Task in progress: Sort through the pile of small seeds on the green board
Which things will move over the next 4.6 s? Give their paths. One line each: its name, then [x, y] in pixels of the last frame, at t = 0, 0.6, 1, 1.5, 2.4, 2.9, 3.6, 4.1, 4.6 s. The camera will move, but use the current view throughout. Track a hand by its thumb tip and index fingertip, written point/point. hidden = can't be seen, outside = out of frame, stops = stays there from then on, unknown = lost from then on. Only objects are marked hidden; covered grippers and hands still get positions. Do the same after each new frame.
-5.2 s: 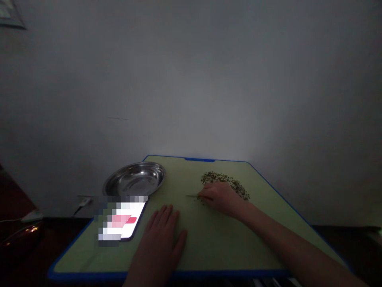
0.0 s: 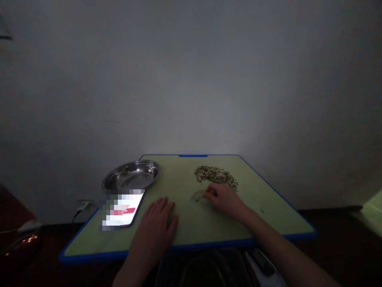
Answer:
clear plastic protractor: [202, 197] [229, 180] [225, 180] [222, 170] [224, 173] [221, 174] [252, 192] [243, 196] [242, 199]
right hand: [206, 194]/[207, 196] [229, 177]/[233, 182] [225, 176]/[227, 180] [221, 166]/[221, 168] [225, 168]/[226, 171] [222, 171]/[221, 172] [256, 188]/[252, 187] [244, 191]/[241, 188] [245, 193]/[242, 191]

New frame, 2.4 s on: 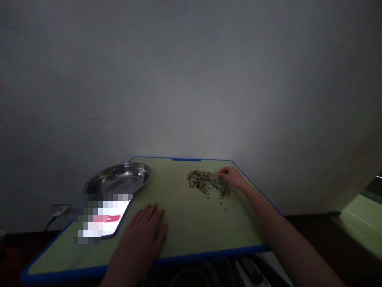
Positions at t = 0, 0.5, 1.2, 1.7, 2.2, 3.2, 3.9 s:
clear plastic protractor: [217, 179] [215, 180] [244, 199] [235, 204] [235, 207] [230, 206] [224, 202]
right hand: [219, 174]/[219, 177] [215, 177]/[214, 178] [248, 196]/[245, 194] [237, 198]/[233, 195] [238, 201]/[234, 198] [233, 200]/[230, 198] [227, 198]/[223, 195]

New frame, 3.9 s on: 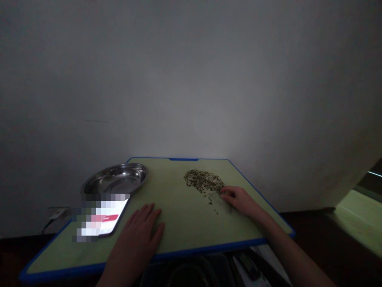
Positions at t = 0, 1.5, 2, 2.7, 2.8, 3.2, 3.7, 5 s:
clear plastic protractor: [220, 200] [203, 213] [196, 227] [191, 238] [191, 238] [219, 215] [223, 194] [213, 197]
right hand: [223, 196]/[219, 193] [204, 207]/[201, 203] [197, 219]/[191, 216] [192, 231]/[185, 227] [192, 232]/[185, 229] [221, 209]/[222, 212] [224, 189]/[224, 192] [219, 191]/[217, 192]

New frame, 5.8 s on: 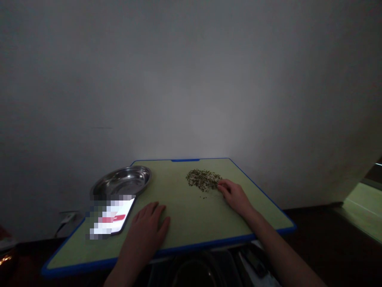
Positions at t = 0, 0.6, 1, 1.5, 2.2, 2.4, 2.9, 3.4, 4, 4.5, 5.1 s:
clear plastic protractor: [216, 188] [216, 190] [210, 195] [198, 200] [197, 233] [197, 233] [199, 233] [219, 197] [234, 184] [217, 190] [228, 195]
right hand: [219, 187]/[217, 188] [219, 188]/[217, 189] [214, 188]/[213, 189] [199, 193]/[198, 193] [197, 222]/[196, 224] [197, 221]/[196, 224] [199, 222]/[198, 223] [220, 188]/[222, 191] [239, 180]/[235, 178] [220, 185]/[215, 182] [228, 187]/[225, 188]

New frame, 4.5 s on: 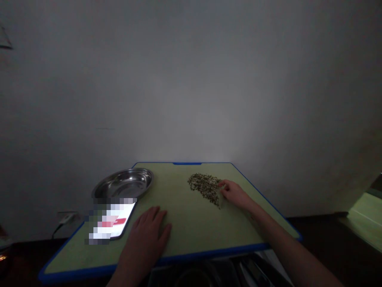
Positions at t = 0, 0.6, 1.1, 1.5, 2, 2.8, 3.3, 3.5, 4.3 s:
clear plastic protractor: [220, 195] [231, 201] [228, 206] [225, 206] [227, 209] [206, 231] [203, 248] [215, 212] [212, 183]
right hand: [223, 190]/[218, 187] [232, 193]/[228, 194] [228, 199]/[226, 202] [227, 198]/[225, 200] [229, 201]/[228, 204] [206, 219]/[204, 220] [202, 234]/[199, 235] [217, 205]/[217, 209] [214, 179]/[215, 180]

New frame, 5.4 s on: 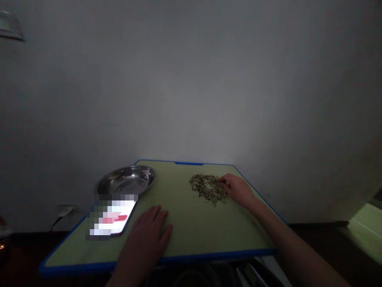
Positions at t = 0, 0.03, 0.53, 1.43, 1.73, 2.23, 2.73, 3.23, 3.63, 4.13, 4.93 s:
clear plastic protractor: [220, 186] [221, 187] [240, 201] [215, 210] [209, 217] [203, 232] [200, 242] [202, 237] [238, 204] [248, 191] [212, 195]
right hand: [222, 184]/[219, 183] [224, 184]/[220, 184] [244, 197]/[238, 196] [217, 204]/[216, 205] [211, 210]/[209, 211] [204, 224]/[202, 225] [199, 234]/[195, 233] [203, 231]/[200, 231] [239, 201]/[243, 207] [250, 185]/[250, 189] [213, 188]/[214, 192]

